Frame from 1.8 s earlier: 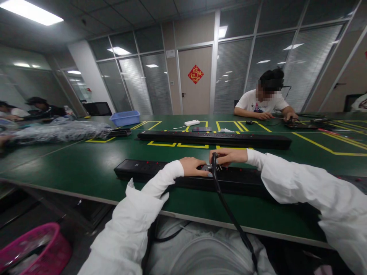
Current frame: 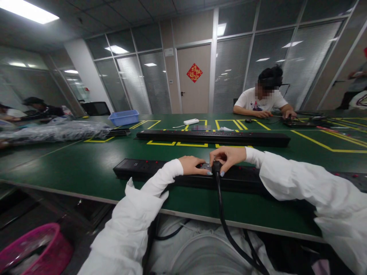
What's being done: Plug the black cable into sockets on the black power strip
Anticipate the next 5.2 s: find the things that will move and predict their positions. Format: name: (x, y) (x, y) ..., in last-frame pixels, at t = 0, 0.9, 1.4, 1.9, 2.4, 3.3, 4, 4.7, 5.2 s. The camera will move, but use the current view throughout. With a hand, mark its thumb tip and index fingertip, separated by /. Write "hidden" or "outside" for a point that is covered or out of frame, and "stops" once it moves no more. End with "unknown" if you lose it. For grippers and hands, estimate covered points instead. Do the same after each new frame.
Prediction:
black power cable with plug: (221, 209) (222, 209) (222, 209) (221, 211) (219, 209) (200, 208) stops
long black power strip: (229, 178) (229, 177) (226, 179) (226, 179) (230, 178) (221, 179) stops
left hand: (210, 174)/(206, 166) (210, 173)/(206, 166) (219, 178)/(216, 166) (224, 177)/(216, 165) (222, 179)/(216, 167) (203, 177)/(203, 163) (202, 174)/(198, 167) (202, 174)/(202, 157) (201, 174)/(198, 164)
right hand: (221, 174)/(212, 167) (215, 167)/(215, 161) (215, 167)/(215, 159) (227, 173)/(207, 159) (223, 173)/(208, 161) (205, 171)/(193, 157) (198, 166)/(196, 168) (196, 164)/(197, 171) (203, 171)/(197, 170)

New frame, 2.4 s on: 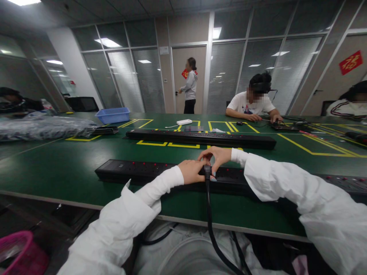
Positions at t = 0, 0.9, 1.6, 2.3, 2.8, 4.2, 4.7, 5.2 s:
black power cable with plug: (209, 211) (190, 210) stops
long black power strip: (221, 179) (212, 180) stops
left hand: (212, 180)/(207, 168) (194, 178)/(195, 164) (193, 175)/(190, 168) (193, 175)/(194, 158) (193, 175)/(190, 165) stops
right hand: (214, 174)/(199, 162) (195, 173)/(184, 158) (189, 167)/(186, 170) (186, 166)/(187, 172) (194, 173)/(188, 172) (194, 178)/(188, 172) stops

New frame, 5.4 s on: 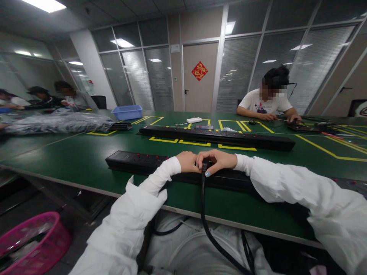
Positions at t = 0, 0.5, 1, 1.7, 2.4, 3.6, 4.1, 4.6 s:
black power cable with plug: (202, 209) (203, 209) (203, 209) (204, 208) (198, 204) (210, 208) (214, 208) (215, 208)
left hand: (203, 172)/(199, 164) (203, 172)/(200, 164) (204, 172)/(199, 164) (204, 171)/(199, 165) (213, 164)/(202, 158) (210, 172)/(202, 164) stops
right hand: (208, 175)/(202, 169) (208, 175)/(202, 168) (208, 176)/(202, 169) (208, 174)/(201, 168) (207, 154)/(204, 157) (209, 158)/(205, 159) (208, 160)/(203, 161) (211, 162)/(207, 164)

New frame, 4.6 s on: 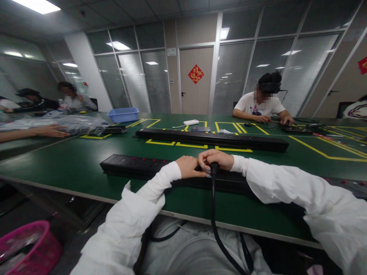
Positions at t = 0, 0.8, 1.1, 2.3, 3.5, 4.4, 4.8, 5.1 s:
black power cable with plug: (213, 210) (214, 212) (214, 212) (216, 208) (198, 210) (200, 213) stops
long black power strip: (219, 180) (218, 179) (219, 180) (221, 182) (216, 185) stops
left hand: (208, 174)/(199, 168) (208, 175)/(199, 169) (209, 174)/(197, 170) (208, 173)/(197, 169) (200, 174)/(197, 168) stops
right hand: (208, 164)/(204, 165) (205, 165)/(212, 166) (206, 163)/(204, 169) (204, 160)/(202, 165) (198, 184)/(196, 180) (198, 181)/(198, 179) (199, 182)/(198, 180) (201, 180)/(199, 180)

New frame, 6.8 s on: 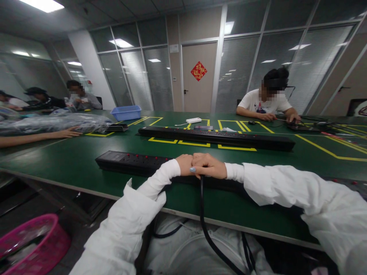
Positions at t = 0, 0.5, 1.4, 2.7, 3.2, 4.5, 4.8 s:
right hand: (192, 170)/(200, 178) (192, 170)/(201, 178) (193, 165)/(202, 176) (193, 167)/(202, 175) (192, 173)/(205, 175) (192, 168)/(202, 174) (194, 162)/(202, 170)

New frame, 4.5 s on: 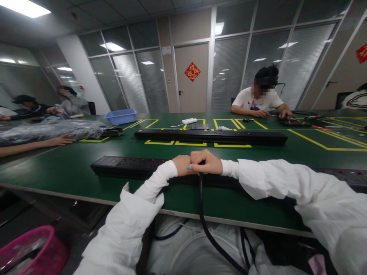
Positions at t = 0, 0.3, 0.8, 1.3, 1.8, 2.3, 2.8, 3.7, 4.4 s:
black power cable with plug: (201, 212) (203, 210) (225, 207) (234, 205) (234, 205) (231, 206) (231, 208) (227, 206) (218, 211)
left hand: (198, 170)/(195, 165) (201, 171)/(195, 168) (204, 171)/(200, 164) (204, 171)/(203, 163) (205, 171)/(203, 161) (205, 171)/(202, 163) stops
right hand: (189, 168)/(199, 174) (190, 162)/(199, 170) (195, 150)/(207, 162) (203, 151)/(217, 160) (202, 156)/(216, 163) (202, 158)/(216, 165) (203, 160)/(217, 167) (200, 155)/(214, 165) (202, 171)/(213, 178)

